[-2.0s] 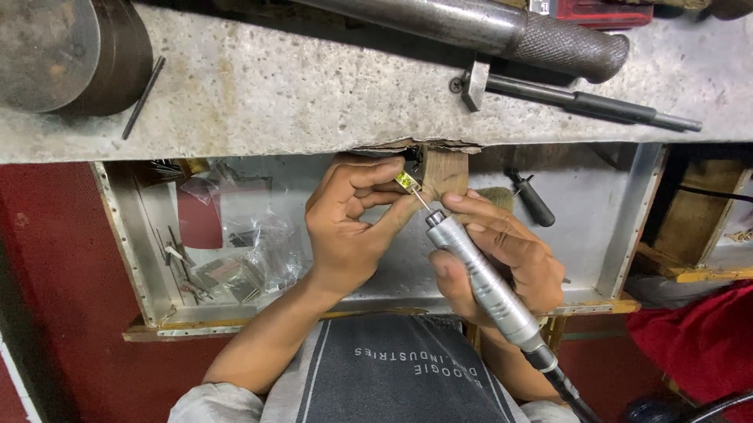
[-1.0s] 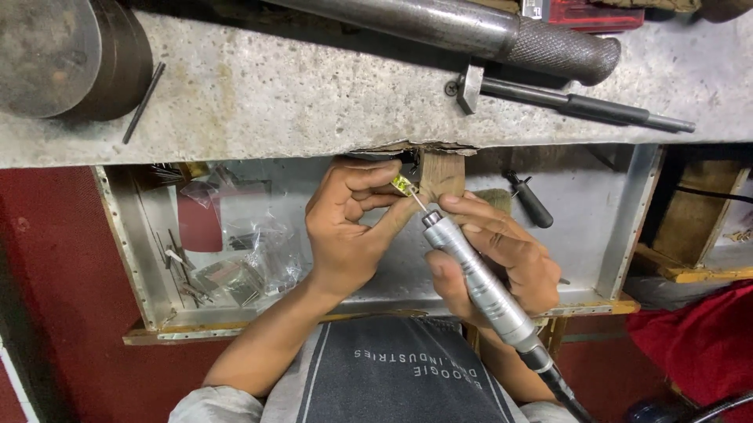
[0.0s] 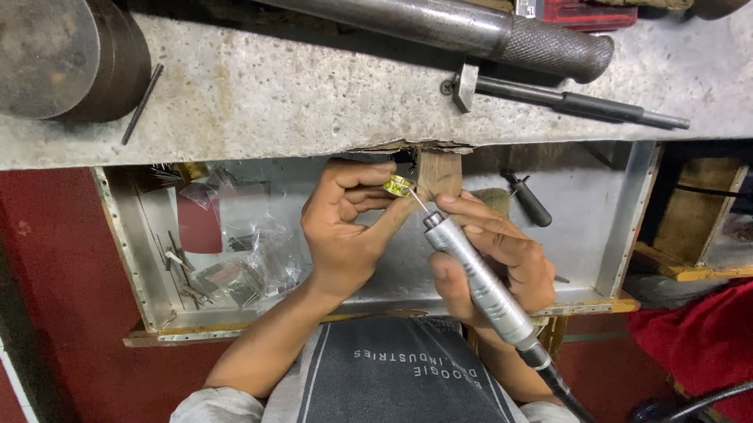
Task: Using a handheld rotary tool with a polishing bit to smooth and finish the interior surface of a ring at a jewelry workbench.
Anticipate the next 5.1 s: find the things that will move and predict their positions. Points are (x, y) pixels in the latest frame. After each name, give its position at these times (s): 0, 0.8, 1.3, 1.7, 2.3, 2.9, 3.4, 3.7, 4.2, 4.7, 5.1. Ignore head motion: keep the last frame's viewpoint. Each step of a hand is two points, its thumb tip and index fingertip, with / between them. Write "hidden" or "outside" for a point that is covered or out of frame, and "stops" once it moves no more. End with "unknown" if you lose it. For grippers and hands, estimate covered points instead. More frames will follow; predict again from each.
gold ring: (398, 187) (399, 188) (402, 184) (399, 191) (409, 182) stops
left hand: (417, 204)/(383, 175) (414, 203)/(387, 175) (416, 200)/(393, 167) (423, 207)/(399, 189) (415, 202)/(401, 179) (411, 198)/(403, 176) (412, 198)/(403, 176) (407, 197)/(400, 175) (412, 199)/(404, 175) stops
right hand: (438, 264)/(471, 235) (435, 259)/(468, 233) (453, 259)/(482, 235) (450, 261)/(480, 229) (442, 257)/(471, 231) (443, 254)/(471, 232) (437, 254)/(471, 230) stops

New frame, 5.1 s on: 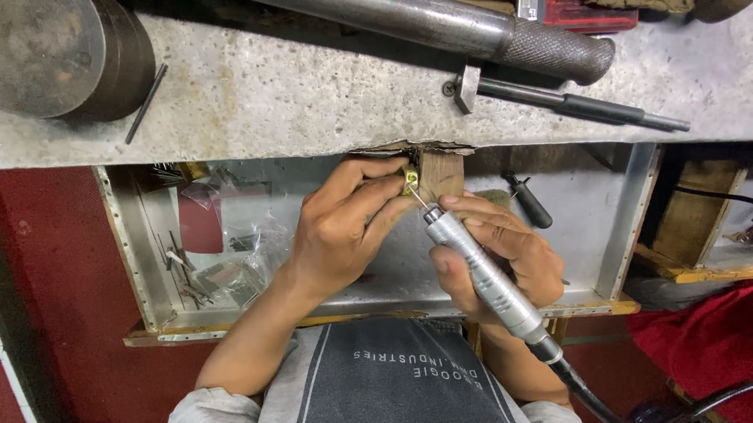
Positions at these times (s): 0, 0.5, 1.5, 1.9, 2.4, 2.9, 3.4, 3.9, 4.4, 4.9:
left hand: (413, 200)/(407, 176) (416, 202)/(405, 178) (413, 200)/(406, 178) (420, 204)/(389, 164) (418, 200)/(396, 167) stops

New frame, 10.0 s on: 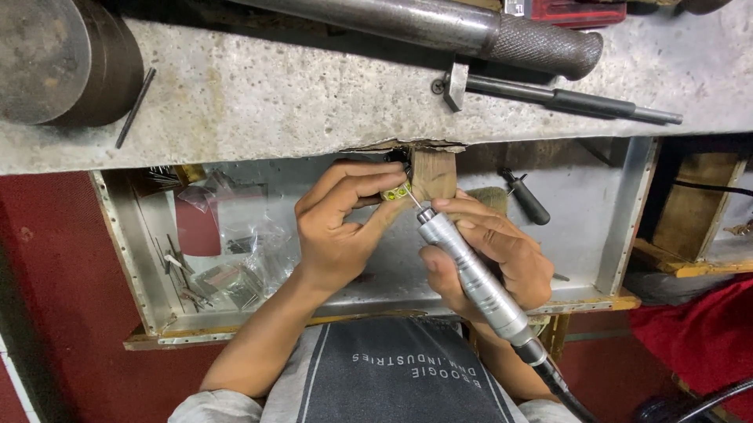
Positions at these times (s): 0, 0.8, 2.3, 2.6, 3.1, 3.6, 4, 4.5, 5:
left hand: (409, 199)/(398, 176) (418, 211)/(396, 186) (411, 206)/(393, 168) stops
right hand: (425, 254)/(459, 230) (441, 254)/(471, 229) (429, 260)/(463, 228) stops

